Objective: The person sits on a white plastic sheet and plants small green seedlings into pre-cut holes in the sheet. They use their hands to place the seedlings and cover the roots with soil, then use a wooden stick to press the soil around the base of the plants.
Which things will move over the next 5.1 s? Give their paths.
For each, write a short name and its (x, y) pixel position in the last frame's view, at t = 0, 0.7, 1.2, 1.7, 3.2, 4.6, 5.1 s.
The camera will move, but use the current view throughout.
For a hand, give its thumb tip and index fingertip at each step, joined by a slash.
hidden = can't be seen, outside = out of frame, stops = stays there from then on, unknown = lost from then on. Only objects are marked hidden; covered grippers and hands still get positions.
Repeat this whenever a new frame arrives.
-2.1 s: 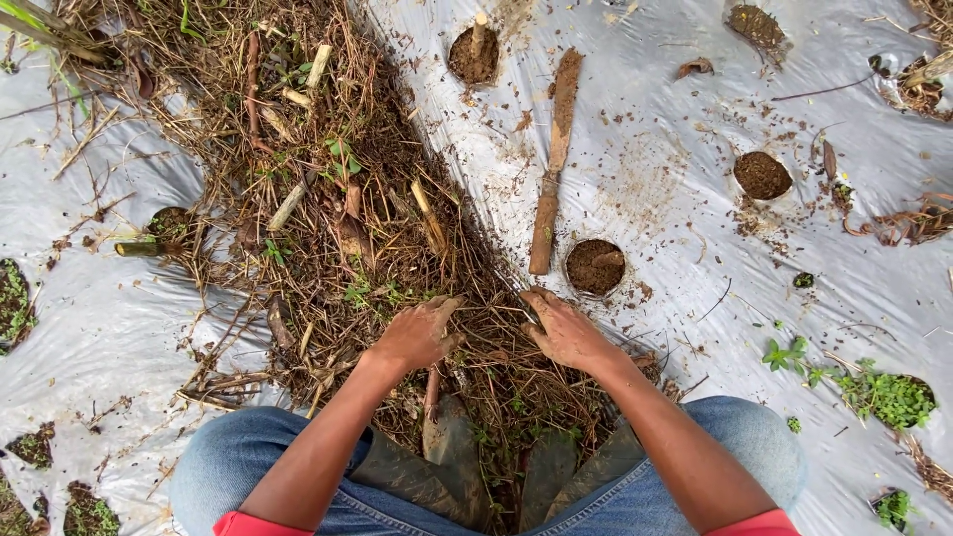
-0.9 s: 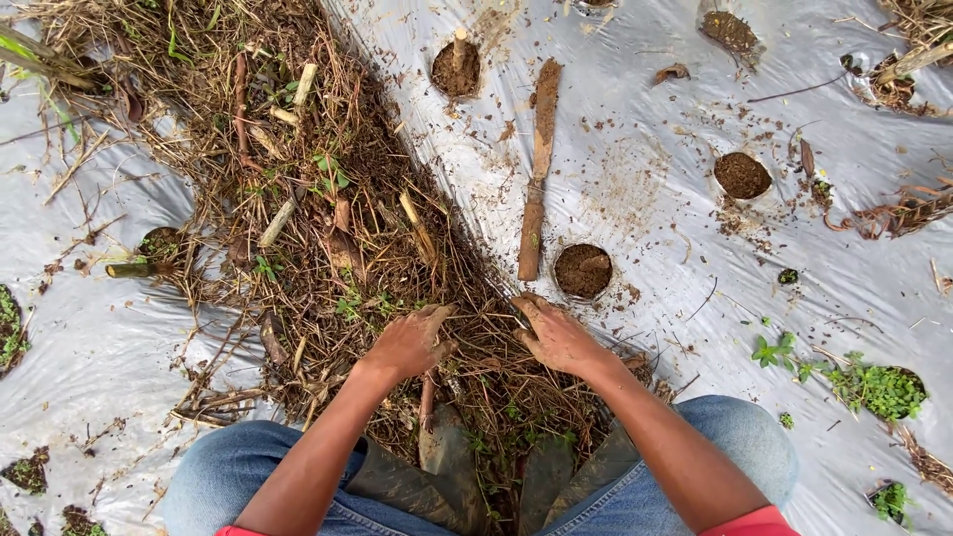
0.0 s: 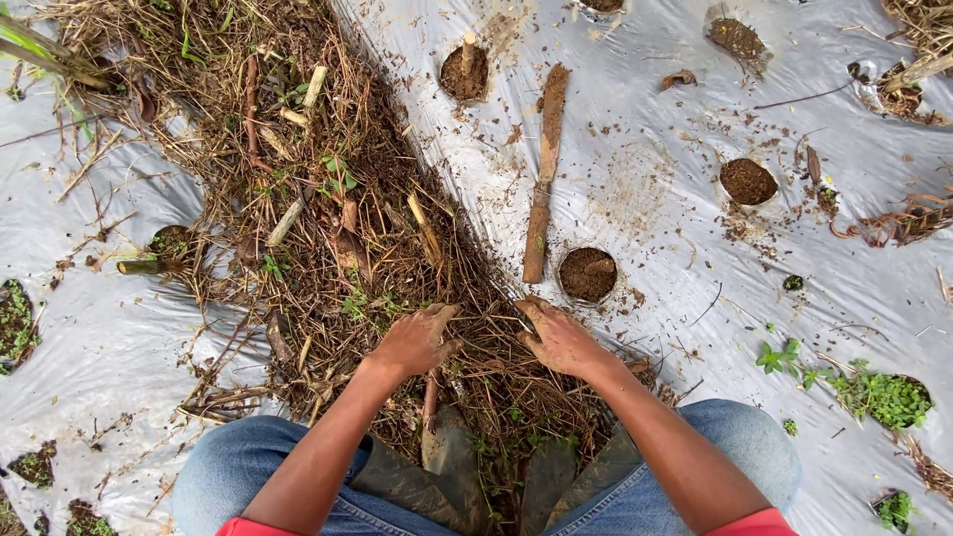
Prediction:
muddy machete with wooden handle: (545, 174) (545, 174) (545, 174) (545, 174) (556, 166) (519, 321) (512, 319)
left hand: (459, 340)/(456, 307) (460, 339)/(458, 304) (454, 339)/(456, 304) (454, 338)/(458, 303) (468, 308)/(469, 277) (452, 214)/(446, 209) (445, 207)/(424, 179)
right hand: (524, 332)/(516, 297) (527, 328)/(520, 292) (521, 326)/(521, 289) (522, 325)/(521, 289) (546, 233)/(550, 227) (558, 402)/(559, 352) (554, 403)/(550, 358)

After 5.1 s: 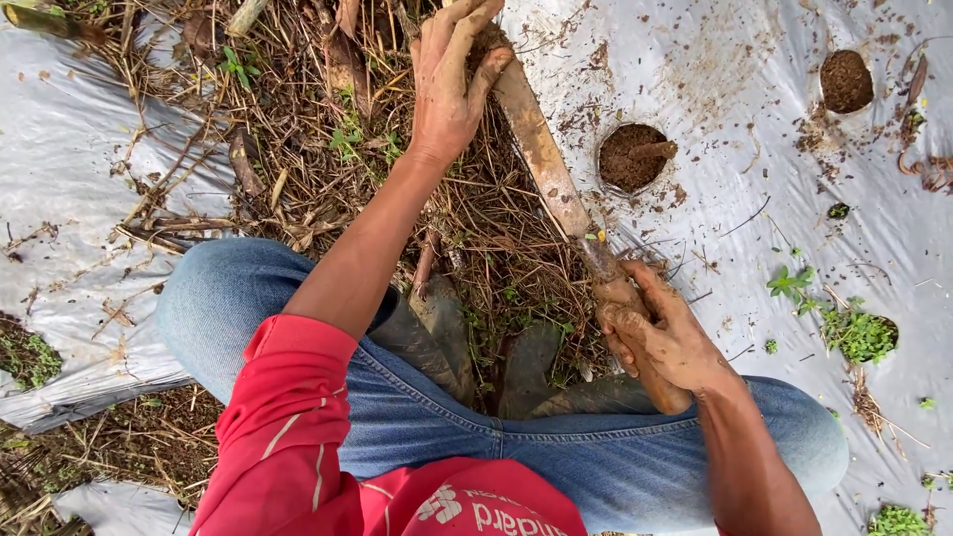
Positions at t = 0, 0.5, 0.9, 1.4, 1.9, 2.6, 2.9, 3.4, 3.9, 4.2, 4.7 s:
muddy machete with wooden handle: (573, 220) (566, 215) (562, 216) (565, 216) (611, 176) (579, 192) (571, 181) (563, 191) (568, 192) (573, 186) (581, 183)
left hand: (516, 53)/(499, 0) (498, 39)/outside (486, 40)/(463, 14) (433, 26)/(425, 3) (432, 24)/outside (538, 79)/(532, 58) (510, 52)/(510, 47) (465, 15)/(451, 5) (478, 21)/(472, 15) (500, 35)/(485, 8) (390, 7)/(418, 31)
right hand: (612, 322)/(606, 269) (606, 321)/(604, 263) (603, 322)/(598, 266) (599, 319)/(603, 265) (630, 276)/(654, 228) (580, 286)/(589, 258) (585, 275)/(594, 247) (582, 287)/(594, 267) (582, 293)/(591, 259) (582, 290)/(591, 267) (588, 290)/(601, 263)

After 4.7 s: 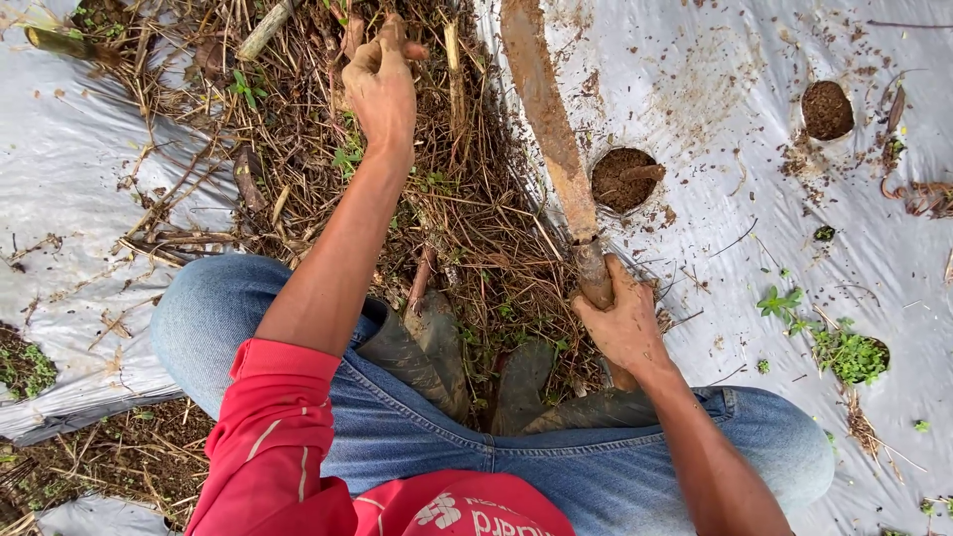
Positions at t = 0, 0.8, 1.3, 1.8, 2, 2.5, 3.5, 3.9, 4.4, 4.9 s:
muddy machete with wooden handle: (573, 195) (569, 198) (567, 199) (559, 214) (559, 213) (577, 201) (569, 209) (576, 211) (577, 219) (574, 207)
left hand: (398, 23)/(422, 47) (536, 80)/(497, 54) (498, 46)/(486, 56) (477, 29)/(477, 64) (465, 31)/(482, 55) (568, 132)/(552, 122) (497, 57)/(506, 58) (514, 71)/(518, 67) (523, 105)/(521, 96) (500, 64)/(500, 52)

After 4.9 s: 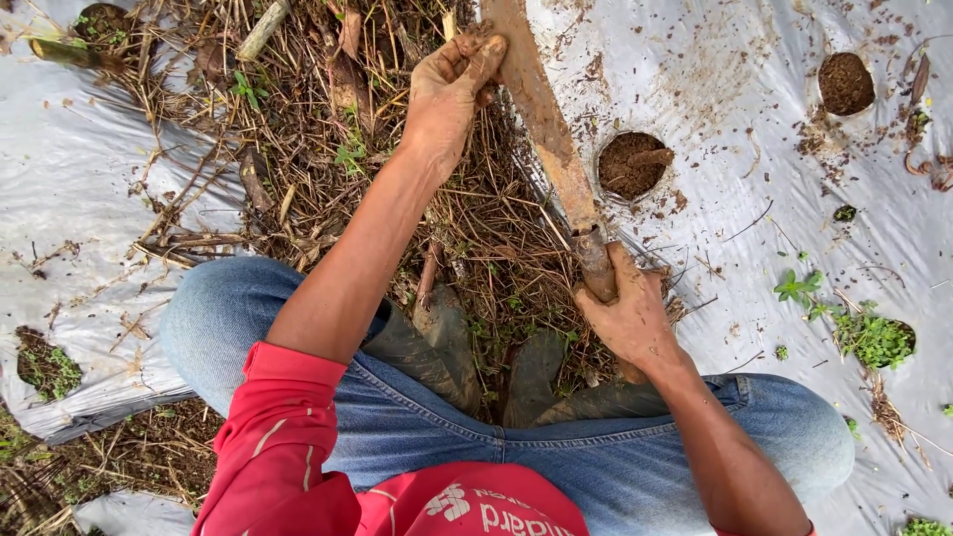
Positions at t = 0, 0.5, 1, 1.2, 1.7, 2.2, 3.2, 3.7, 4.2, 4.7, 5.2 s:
left hand: (495, 54)/(495, 42) (458, 26)/(462, 20) (400, 7)/outside (387, 1)/outside (456, 17)/(451, 5) (481, 41)/(482, 33) (485, 71)/(485, 67) (427, 34)/(435, 27) (527, 63)/outside (495, 41)/(398, 13) (409, 14)/(397, 2)
right hand: (584, 292)/(594, 256) (588, 289)/(595, 262) (586, 297)/(598, 260) (582, 287)/(609, 243) (603, 275)/(618, 228) (584, 286)/(595, 260) (591, 287)/(602, 261) (591, 280)/(606, 253) (602, 263)/(620, 230) (601, 265)/(623, 233) (591, 280)/(606, 257)

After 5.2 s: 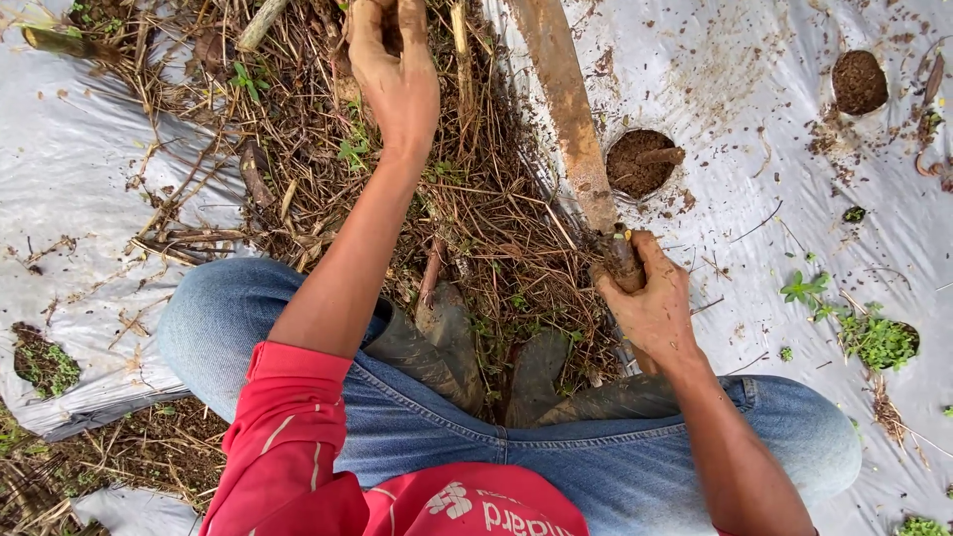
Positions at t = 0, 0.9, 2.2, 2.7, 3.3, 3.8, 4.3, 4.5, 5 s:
muddy machete with wooden handle: (593, 191) (583, 205) (614, 226) (626, 220) (635, 214) (633, 217) (638, 214) (649, 212) (629, 231)
left hand: outside (415, 6)/(403, 1) (523, 111)/(552, 78) (543, 158)/(581, 128) (564, 153)/(588, 122) (570, 165)/(601, 121) (588, 193)/(609, 170) (585, 147)/(586, 140) (493, 62)/(499, 67)
right hand: (600, 277)/(616, 253) (599, 291)/(600, 266) (644, 263)/(583, 280) (656, 257)/(594, 271) (665, 251)/(602, 255) (660, 260)/(602, 276) (667, 258)/(611, 273) (679, 258)/(621, 270) (658, 279)/(608, 292)

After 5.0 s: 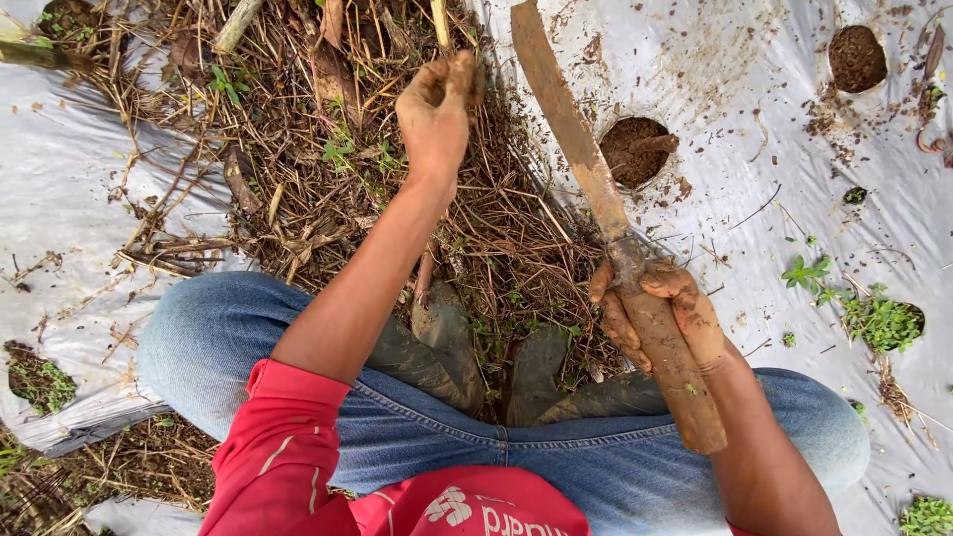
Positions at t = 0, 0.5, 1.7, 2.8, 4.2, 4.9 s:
muddy machete with wooden handle: (614, 228) (573, 227) (570, 232) (590, 231) stops
left hand: (464, 60)/(471, 65) (418, 80)/(408, 58) (492, 75)/(502, 46) (442, 145)/(482, 107) (455, 154)/(436, 129) (436, 154)/(432, 126)
right hand: (646, 275)/(597, 290) (585, 262)/(566, 281) (584, 284)/(566, 269) (595, 282)/(604, 253) (594, 277)/(600, 254) (593, 279)/(596, 252)

